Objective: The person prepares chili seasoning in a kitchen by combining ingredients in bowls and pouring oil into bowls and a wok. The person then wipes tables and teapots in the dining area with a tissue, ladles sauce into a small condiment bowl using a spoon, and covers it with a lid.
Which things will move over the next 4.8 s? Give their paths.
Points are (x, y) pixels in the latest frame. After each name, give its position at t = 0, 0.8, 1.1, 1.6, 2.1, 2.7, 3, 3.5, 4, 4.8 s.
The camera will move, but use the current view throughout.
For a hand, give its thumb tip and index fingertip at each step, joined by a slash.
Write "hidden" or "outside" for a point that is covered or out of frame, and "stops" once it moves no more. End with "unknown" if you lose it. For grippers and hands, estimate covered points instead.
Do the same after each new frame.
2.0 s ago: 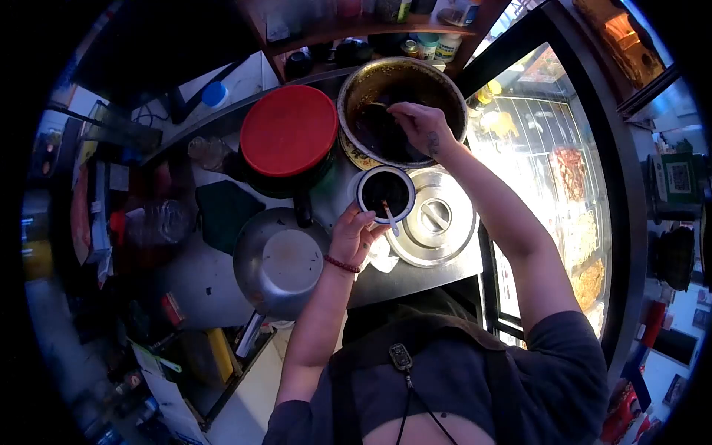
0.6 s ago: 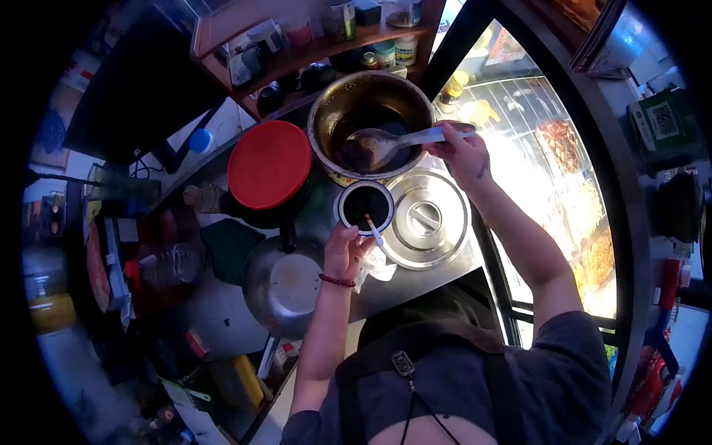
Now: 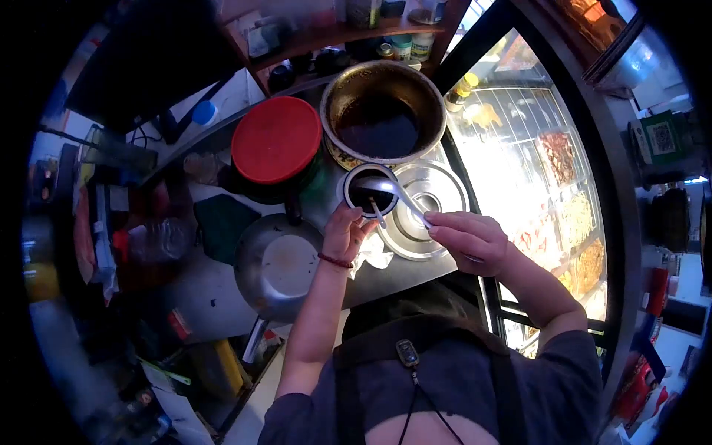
blue-and-white condiment bowl with small spoon: (372, 191) (370, 191) (370, 191) (368, 190) (365, 190) (364, 197) (354, 238) (268, 322) (237, 337) (236, 347)
large metal serving spoon: (405, 200) (425, 112) (411, 127) (394, 118) (372, 108) (369, 117) (389, 114) (401, 119) (367, 170) (290, 296)
blue-and-white ceramic lid: hidden hidden hidden hidden hidden hidden (331, 216) (245, 296) hidden hidden
left hand: (358, 212)/(359, 196) (357, 209)/(361, 192) (356, 208)/(361, 193) (355, 210)/(358, 191) (352, 210)/(356, 193) (351, 216)/(355, 197) (337, 262)/(344, 238) (265, 353)/(261, 316) (235, 366)/(231, 332) (237, 376)/(230, 346)
right hand: (443, 236)/(434, 230) (453, 117)/(450, 110) (416, 114)/(412, 110) (407, 113)/(404, 114) (399, 97)/(394, 98) (394, 131)/(386, 122) (419, 148)/(409, 139) (437, 153)/(430, 145) (413, 182)/(409, 171) (331, 286)/(332, 270)

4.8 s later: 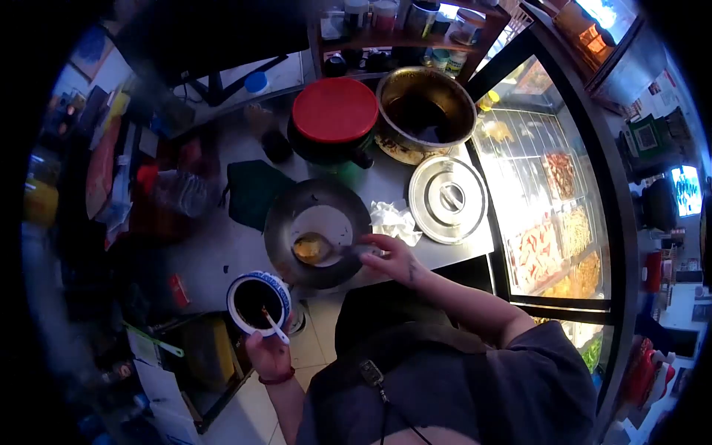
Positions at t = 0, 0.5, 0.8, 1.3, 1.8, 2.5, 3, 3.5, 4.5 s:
blue-and-white condiment bowl with small spoon: (259, 303) (275, 290) (281, 304) (298, 359) (322, 371) (318, 336) (300, 343) (358, 435) outside
large metal serving spoon: (332, 250) (334, 236) (334, 236) (334, 236) (334, 236) hidden hidden hidden hidden
round steel pot lid: (448, 199) (446, 204) (476, 177) (407, 116) (376, 123) hidden hidden hidden hidden
blue-and-white ceramic lid: hidden hidden hidden hidden (304, 352) (300, 333) (268, 332) outside outside
left hand: (255, 335)/(250, 304) (273, 326)/(266, 294) (284, 336)/(268, 305) (309, 379)/(289, 366) (331, 405)/(315, 390) (329, 354)/(317, 340) (323, 366)/(307, 365) (370, 436)/(358, 434) outside
right hand: (373, 246)/(372, 234) (449, 205)/(449, 189) (484, 175)/(475, 162) (409, 110)/(405, 99) (319, 361)/(317, 373) (314, 322)/(312, 335) (266, 338)/(267, 349) (350, 444)/outside outside

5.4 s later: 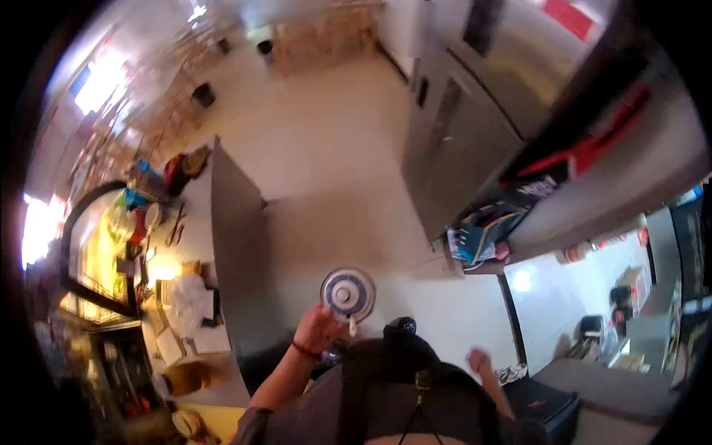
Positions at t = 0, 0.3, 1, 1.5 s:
blue-and-white condiment bowl with small spoon: (348, 296) (337, 210) (326, 55) (357, 8)
blue-and-white ceramic lid: (347, 294) (336, 208) (325, 54) (357, 8)
left hand: (328, 309)/(342, 299) (324, 224)/(326, 213) (315, 58)/(318, 59) (344, 7)/(351, 10)
right hand: (462, 358)/(466, 356) (403, 194)/(400, 193) (340, 52)/(335, 59) (367, 8)/(363, 12)

